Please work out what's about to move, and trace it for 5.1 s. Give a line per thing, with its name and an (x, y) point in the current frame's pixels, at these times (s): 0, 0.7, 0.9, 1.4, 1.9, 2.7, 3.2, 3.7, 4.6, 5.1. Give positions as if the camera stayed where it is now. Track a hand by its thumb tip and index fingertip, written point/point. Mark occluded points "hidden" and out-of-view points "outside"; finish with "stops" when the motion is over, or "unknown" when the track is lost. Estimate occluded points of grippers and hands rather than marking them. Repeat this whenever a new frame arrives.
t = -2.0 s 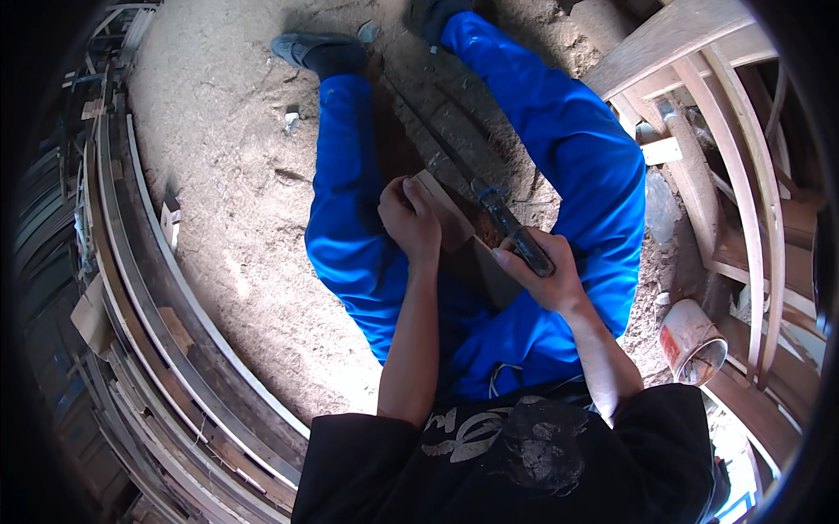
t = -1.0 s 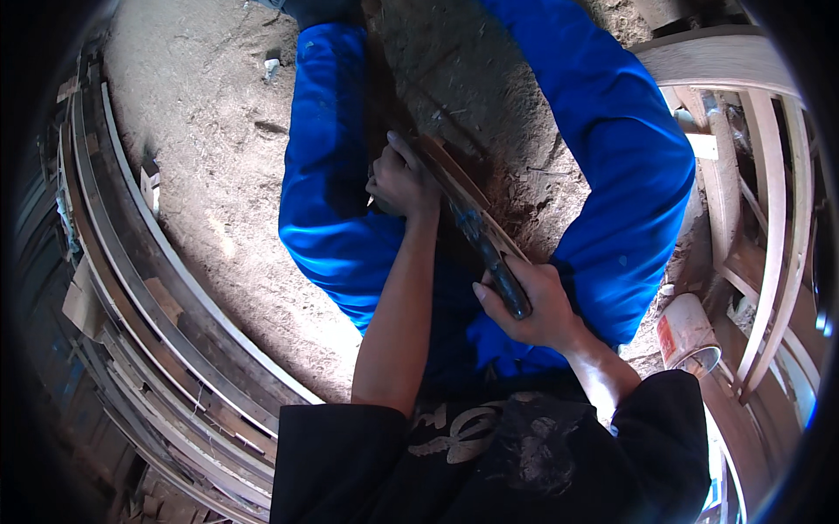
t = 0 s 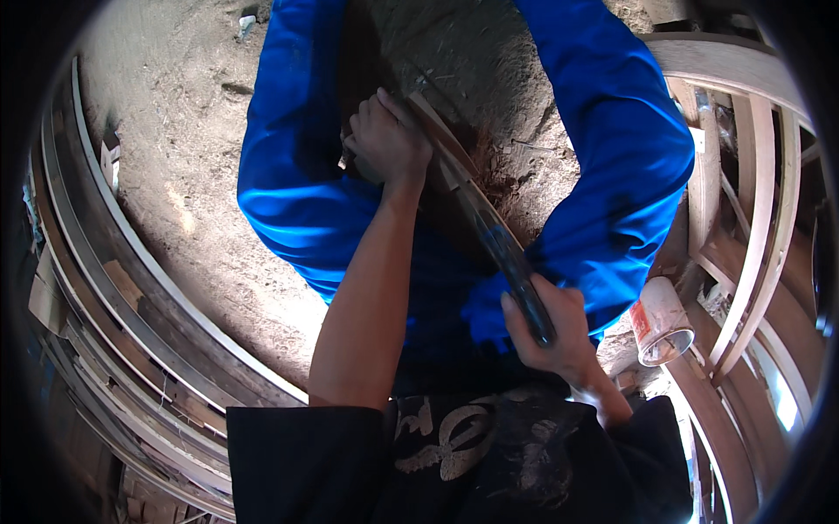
hand saw with dark handle: (482, 225) (518, 271) (487, 237) (476, 225) (513, 275) (509, 278) (525, 292) (512, 263) (478, 226) (483, 237)
small flat wood block: (439, 139) (430, 144) (438, 139) (425, 140) (422, 143) (418, 141) (430, 141) (435, 141) (435, 137) (419, 139)
left hand: (384, 92)/(389, 102) (371, 93)/(378, 110) (380, 87)/(388, 105) (368, 87)/(381, 109) (367, 89)/(375, 112) (361, 89)/(379, 110) (371, 88)/(383, 109) (381, 90)/(392, 110) (379, 87)/(388, 109) (360, 93)/(381, 114)
right hand: (505, 303)/(525, 309) (543, 360)/(555, 352) (518, 342)/(527, 328) (498, 315)/(506, 300) (553, 365)/(560, 351) (548, 364)/(554, 357) (558, 392)/(564, 387) (531, 344)/(544, 329) (500, 314)/(514, 307) (512, 317)/(519, 315)

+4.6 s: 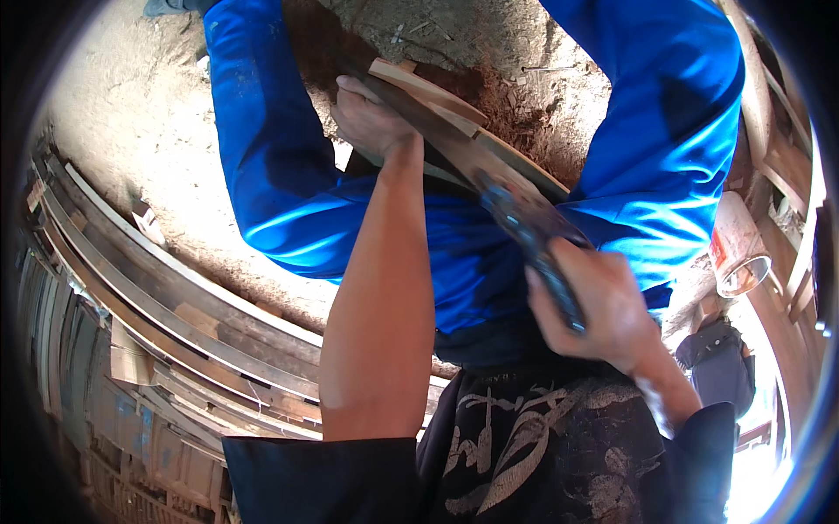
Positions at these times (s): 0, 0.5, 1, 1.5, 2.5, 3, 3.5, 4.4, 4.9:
hand saw with dark handle: (493, 191) (502, 201) (563, 243) (568, 240) (512, 188) (480, 185) (550, 229) (487, 180) (479, 170)
small flat wood block: (429, 98) (412, 106) (421, 105) (415, 105) (430, 96) (414, 104) (407, 109) (427, 92) (420, 95)
left hand: (344, 75)/(369, 88) (326, 89)/(363, 97) (336, 81)/(369, 91) (325, 88)/(359, 99) (345, 82)/(375, 93) (329, 86)/(365, 95) (329, 96)/(357, 104) (337, 76)/(369, 89) (328, 81)/(358, 88)
right hand: (540, 286)/(552, 277) (554, 286)/(561, 285) (621, 352)/(626, 348) (626, 349)/(628, 348) (571, 287)/(574, 272) (550, 278)/(561, 266) (598, 327)/(602, 304) (537, 277)/(547, 263) (554, 272)/(550, 251)

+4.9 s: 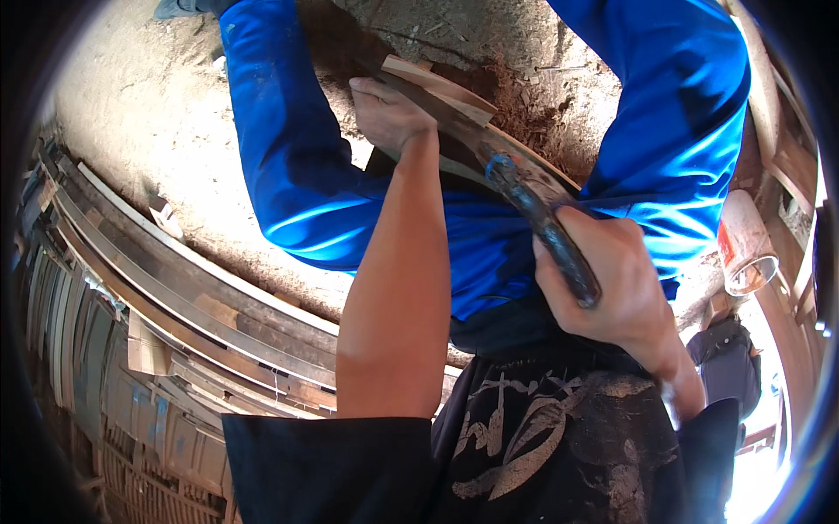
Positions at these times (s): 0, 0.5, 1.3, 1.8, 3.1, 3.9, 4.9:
hand saw with dark handle: (498, 168) (552, 211) (516, 184) (561, 222) (551, 200) (507, 154) (499, 148)
small flat wood block: (442, 92) (432, 92) (434, 92) (422, 100) (451, 94) (443, 79) (413, 64)
left hand: (352, 77)/(381, 83) (348, 84)/(376, 91) (347, 85)/(375, 90) (336, 88)/(365, 95) (378, 69)/(391, 77) (364, 68)/(382, 74) (319, 63)/(351, 60)
right hand: (566, 266)/(562, 246) (606, 307)/(603, 289) (563, 277)/(565, 258) (616, 330)/(619, 317) (595, 293)/(601, 279) (538, 213)/(554, 224) (528, 215)/(546, 222)

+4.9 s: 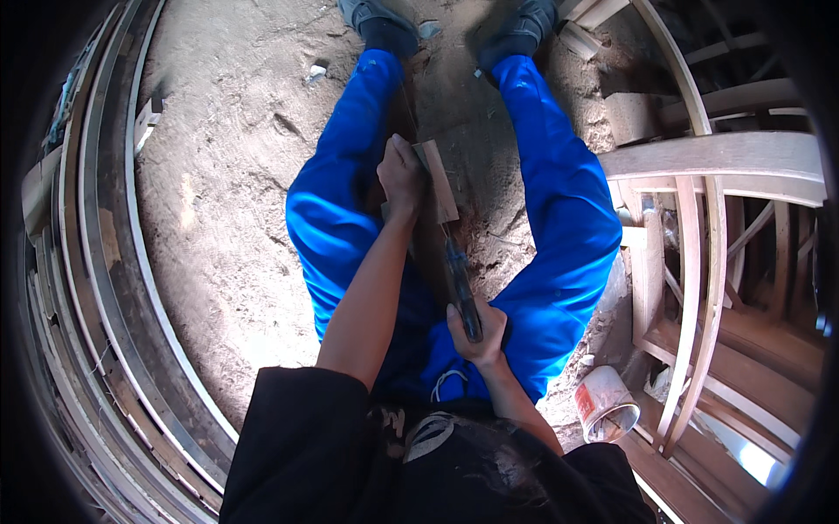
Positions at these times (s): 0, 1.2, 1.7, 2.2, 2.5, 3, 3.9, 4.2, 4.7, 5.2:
hand saw with dark handle: (454, 255) (480, 224) (470, 232) (464, 234) (472, 231) (482, 231) (494, 222) (489, 225) (487, 220) (480, 222)
small flat wood block: (434, 182) (459, 258) (463, 307) (439, 286) (440, 295) (448, 294) (445, 286) (440, 287) (440, 254) (426, 226)
left hand: (395, 138)/(404, 153) (429, 244)/(428, 233) (436, 234)/(429, 256) (428, 240)/(425, 251) (456, 268)/(446, 262) (465, 264)/(456, 257) (459, 263)/(455, 259) (457, 266)/(453, 261) (440, 246)/(437, 232) (415, 188)/(411, 180)
right hand: (449, 308)/(459, 317) (448, 294)/(465, 290) (451, 294)/(463, 297) (449, 303)/(448, 290) (450, 287)/(447, 272) (467, 279)/(458, 250) (463, 283)/(468, 266) (459, 280)/(466, 269) (455, 270)/(462, 256) (459, 277)/(461, 257)

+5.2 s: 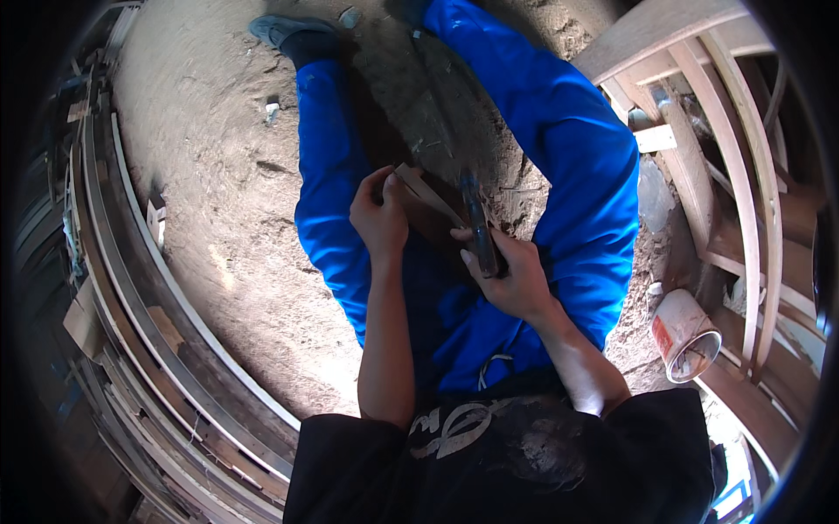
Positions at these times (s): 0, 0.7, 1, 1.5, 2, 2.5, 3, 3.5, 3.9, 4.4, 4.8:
hand saw with dark handle: (469, 187) (444, 218) (447, 208) (442, 219) (446, 218) (428, 195) (483, 244) (505, 275) (517, 277) (482, 266) (487, 260)
small flat wood block: (425, 210) (421, 194) (421, 184) (442, 192) (442, 191) (443, 190) (448, 199) (445, 202) (445, 205) (445, 203) (449, 199)
left hand: (397, 177)/(392, 170) (384, 160)/(397, 169) (384, 160)/(400, 161) (386, 165)/(384, 162) (387, 170)/(385, 164) (392, 174)/(392, 172) (398, 179)/(401, 179) (394, 180)/(397, 180) (394, 178)/(395, 179) (389, 175)/(393, 173) (398, 169)/(400, 168)
right hand: (468, 256)/(463, 232) (470, 283)/(458, 262) (471, 281)/(462, 260) (469, 290)/(460, 270) (476, 287)/(469, 270) (444, 240)/(457, 245) (507, 306)/(522, 307) (533, 340)/(536, 332) (552, 349)/(558, 348) (504, 324)/(523, 329) (509, 321)/(522, 323)

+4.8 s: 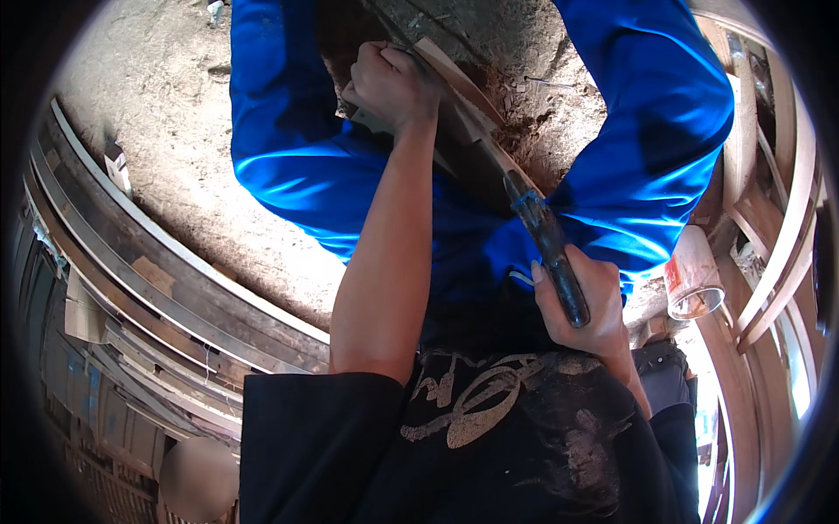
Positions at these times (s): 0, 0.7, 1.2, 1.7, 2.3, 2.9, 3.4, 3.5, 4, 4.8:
hand saw with dark handle: (516, 189) (544, 213) (547, 211) (582, 226) (536, 213) (553, 241) (523, 203) (499, 173) (523, 215) (506, 179)
small flat wood block: (459, 89) (452, 93) (450, 93) (457, 92) (437, 98) (448, 97) (441, 96) (441, 97) (440, 100) (445, 95)
left hand: (388, 52)/(390, 50) (386, 60)/(387, 61) (384, 57)/(387, 60) (378, 62)/(381, 62) (373, 61)/(374, 63) (371, 64)/(375, 61) (373, 61)/(375, 61) (370, 63)/(372, 63) (371, 73)/(373, 72) (375, 64)/(375, 66)
right hand: (539, 271)/(554, 276) (567, 299)/(582, 300) (578, 310)/(587, 306) (612, 328)/(622, 319) (572, 306)/(588, 312) (586, 333)/(595, 337) (559, 285)/(566, 280) (537, 271)/(550, 268) (566, 307)/(573, 308) (548, 285)/(555, 278)

